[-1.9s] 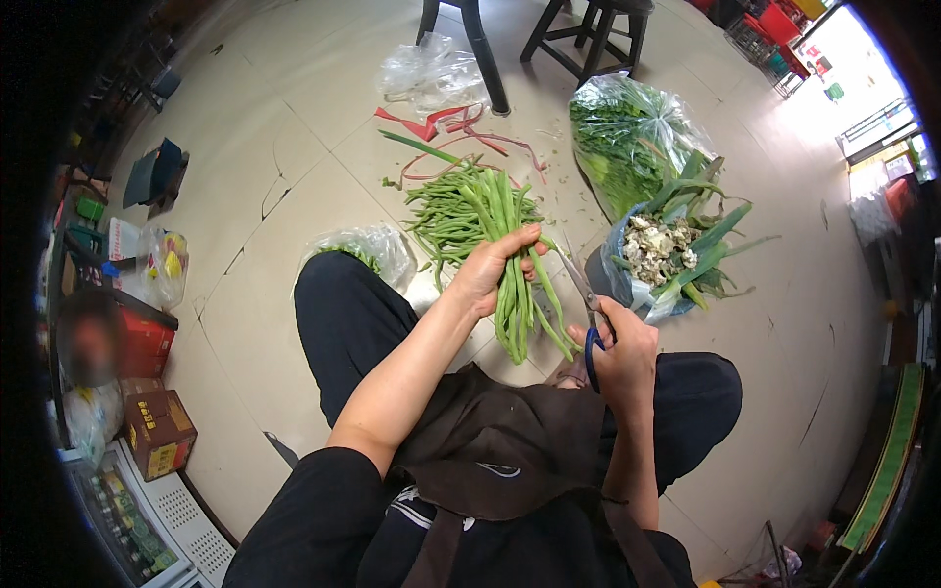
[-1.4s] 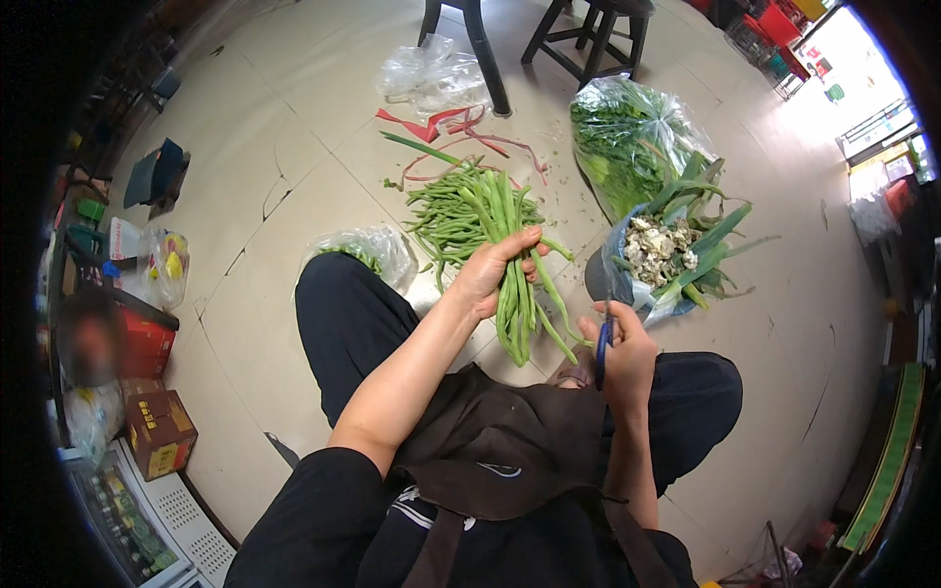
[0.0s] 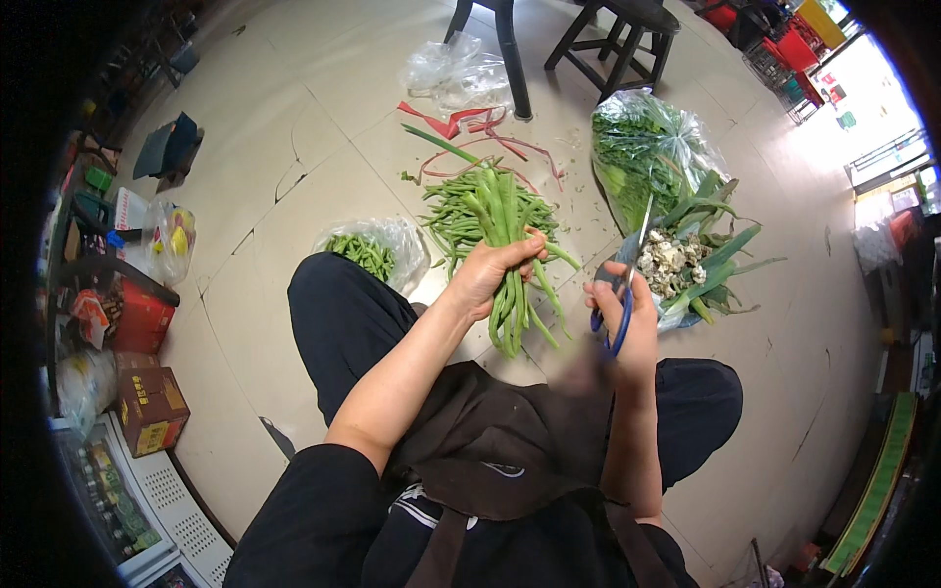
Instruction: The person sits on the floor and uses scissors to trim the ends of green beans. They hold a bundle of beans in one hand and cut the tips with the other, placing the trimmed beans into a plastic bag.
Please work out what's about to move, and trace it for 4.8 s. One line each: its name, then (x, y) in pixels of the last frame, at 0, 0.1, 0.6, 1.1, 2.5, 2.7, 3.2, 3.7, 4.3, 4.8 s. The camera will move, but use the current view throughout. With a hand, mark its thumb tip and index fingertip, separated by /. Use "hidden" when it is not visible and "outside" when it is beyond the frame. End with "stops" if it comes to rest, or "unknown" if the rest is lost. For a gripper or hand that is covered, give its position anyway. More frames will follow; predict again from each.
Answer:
blue-handled scissors: (628, 275) (607, 255) (548, 244) (538, 231) (367, 296) (381, 291) (419, 294) (490, 241) (465, 266) (473, 227)
bundle of green beans: (509, 262) (502, 260) (444, 269) (398, 275) (309, 307) (273, 317) (292, 299) (339, 278) (393, 277) (460, 322)
left hand: (537, 239)/(539, 236) (535, 246)/(536, 238) (471, 245)/(475, 241) (400, 247)/(412, 231) (300, 281)/(294, 277) (266, 292)/(259, 288) (265, 276)/(268, 274) (317, 244)/(319, 234) (398, 251)/(409, 225) (483, 293)/(496, 298)
right hand: (595, 284)/(605, 268) (576, 274)/(587, 253) (526, 247)/(529, 235) (508, 252)/(520, 223) (350, 298)/(361, 311) (360, 294)/(373, 306) (398, 287)/(410, 297) (476, 239)/(470, 243) (452, 294)/(453, 276) (448, 252)/(452, 220)

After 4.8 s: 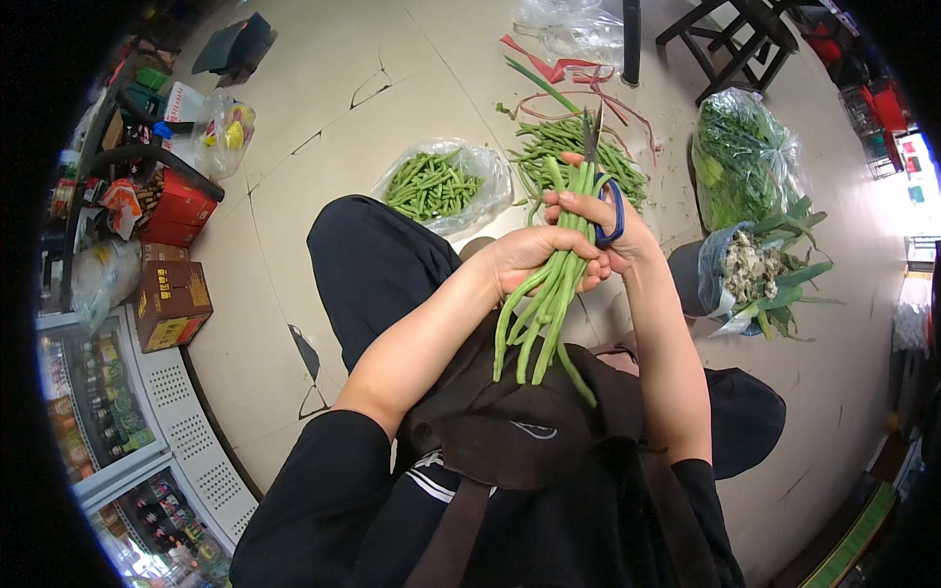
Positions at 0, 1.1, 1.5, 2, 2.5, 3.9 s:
blue-handled scissors: (595, 173) (608, 302) (643, 299) (614, 275) (491, 164) (476, 218)
bundle of green beans: (559, 268) (545, 233) (543, 224) (534, 224) (418, 146) (405, 213)
left hand: (590, 244)/(602, 253) (563, 245)/(590, 222) (566, 244)/(592, 215) (560, 240)/(574, 222) (442, 153)/(455, 154) (420, 220)/(425, 219)
right hand: (568, 191)/(569, 160) (572, 333)/(586, 305) (613, 304)/(625, 285) (586, 288)/(593, 264) (486, 178)/(478, 174) (468, 221)/(468, 233)

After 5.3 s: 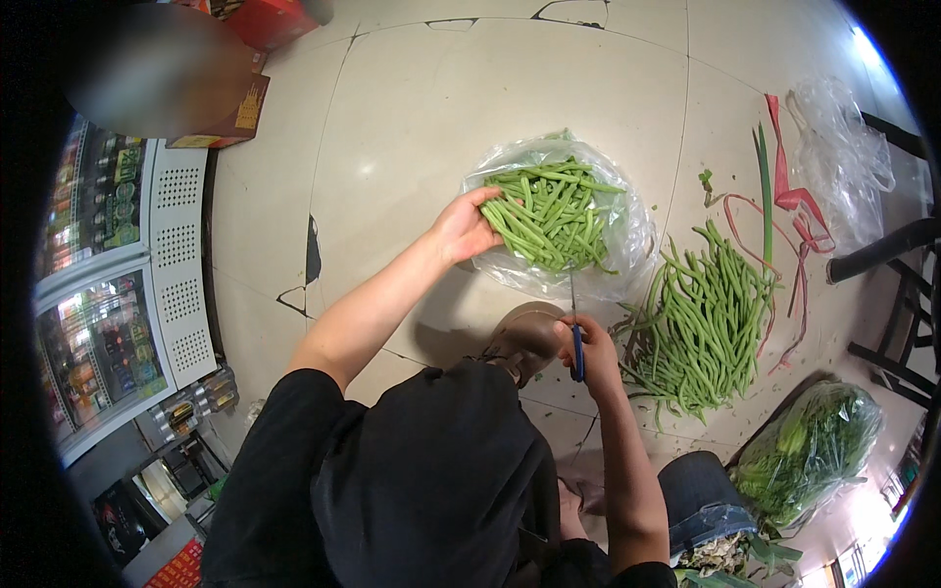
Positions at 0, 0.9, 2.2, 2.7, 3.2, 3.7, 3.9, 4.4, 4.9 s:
blue-handled scissors: (575, 323) (514, 302) (688, 260) (652, 284) (709, 584) outside outside stops
clear plastic bag of cut beans: (559, 216) (554, 216) (565, 204) (560, 221) (593, 256) stops
bundle of green beans: hidden hidden hidden hidden (706, 266) (706, 266) (702, 266) (694, 275) (775, 278)
left hand: (493, 189)/(513, 194) (492, 215)/(491, 222) (431, 175)/(433, 184) (419, 197)/(417, 200) (664, 343)/(704, 339) (721, 311)/(739, 313) (718, 305)/(733, 308) (706, 322)/(730, 325) (768, 387)/(783, 371)
right hand: (557, 323)/(561, 323) (504, 291)/(495, 308) (669, 244)/(690, 242) (634, 279)/(653, 275) (696, 576)/(706, 563) outside outside outside outside

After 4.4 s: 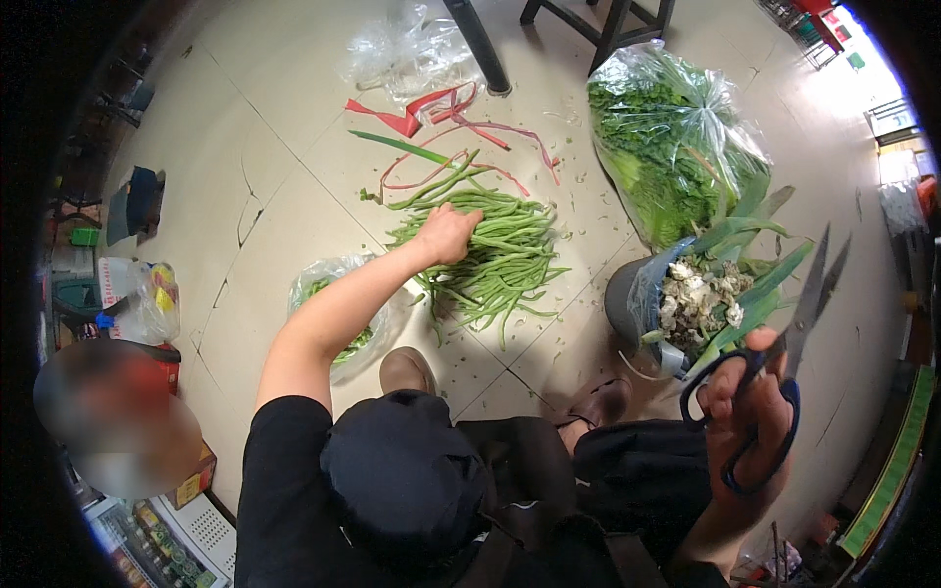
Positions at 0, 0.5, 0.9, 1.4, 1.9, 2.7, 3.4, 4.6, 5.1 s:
blue-handled scissors: (776, 353) (773, 346) (752, 322) (713, 294) (586, 322) (658, 296) (630, 335) (572, 343) (507, 425)
bundle of green beans: (463, 223) (454, 159) (414, 122) (367, 130) (369, 243) (404, 238) (489, 284) (498, 415) (478, 443)
left hand: (457, 239)/(474, 216) (461, 211)/(467, 189) (441, 157)/(437, 154) (374, 148)/(385, 150) (301, 310)/(333, 271) (337, 254)/(343, 250) (470, 331)/(496, 312) (482, 545)/(543, 480) (484, 527)/(530, 474)
right hand: (773, 380)/(752, 330) (764, 350)/(748, 323) (742, 313)/(730, 301) (693, 281)/(686, 274) (569, 322)/(556, 314) (609, 332)/(632, 285) (593, 329)/(605, 308) (575, 332)/(531, 335) (505, 451)/(484, 425)

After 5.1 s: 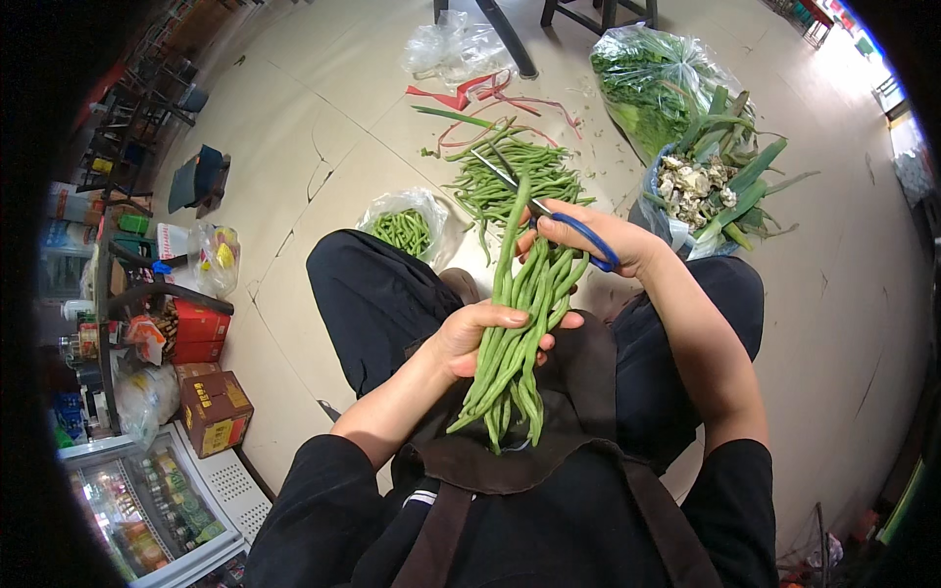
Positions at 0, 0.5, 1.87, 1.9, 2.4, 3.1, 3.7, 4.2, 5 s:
blue-handled scissors: (538, 209) (577, 169) (608, 161) (608, 161) (591, 171) (611, 192) (588, 231) (626, 245) (690, 269)
bundle of green beans: (519, 331) (544, 329) (533, 215) (533, 216) (542, 218) (444, 198) (463, 210) (536, 214) (623, 214)
left hand: (521, 316)/(564, 292) (563, 323)/(584, 311) (564, 208)/(571, 194) (565, 207)/(574, 192) (569, 212)/(579, 187) (463, 167)/(462, 167) (486, 185)/(502, 173) (570, 190)/(576, 189) (660, 201)/(664, 214)
right hand: (537, 217)/(522, 226) (556, 171)/(546, 172) (584, 166)/(592, 155) (578, 169)/(588, 156) (561, 195)/(575, 174) (579, 194)/(593, 189) (575, 214)/(575, 223) (611, 255)/(607, 245) (675, 261)/(681, 256)

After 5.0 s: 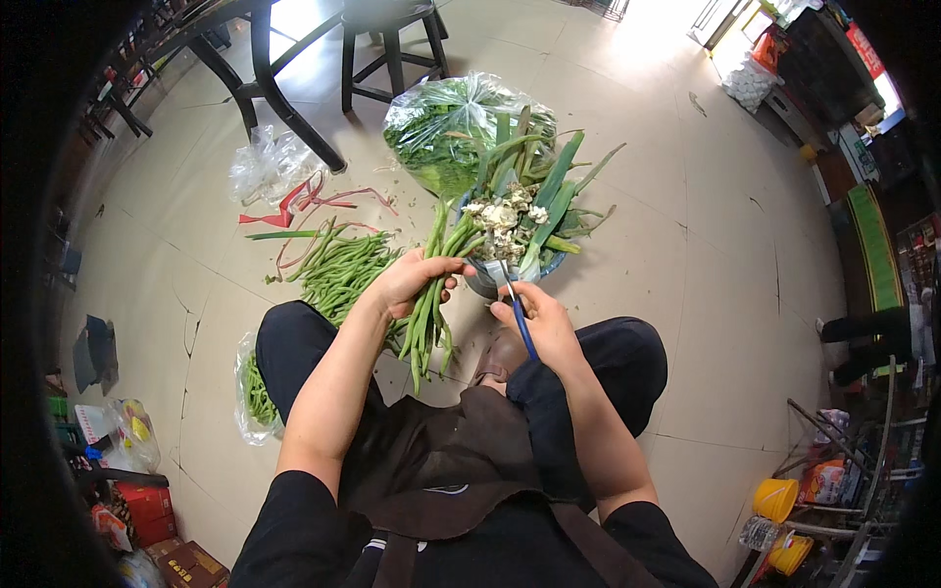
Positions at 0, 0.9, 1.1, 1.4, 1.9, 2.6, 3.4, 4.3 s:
left hand: (459, 259)/(469, 268) (449, 267)/(473, 260) (450, 267)/(467, 274) (450, 275)/(460, 277) (446, 271)/(455, 275) (446, 282)/(449, 272) (430, 273)/(433, 256) (426, 281)/(440, 241)
right hand: (495, 306)/(503, 295) (490, 316)/(496, 306) (494, 307)/(498, 306) (492, 316)/(504, 305) (487, 318)/(495, 313) (486, 314)/(494, 313) (485, 315)/(491, 309) (488, 320)/(498, 317)

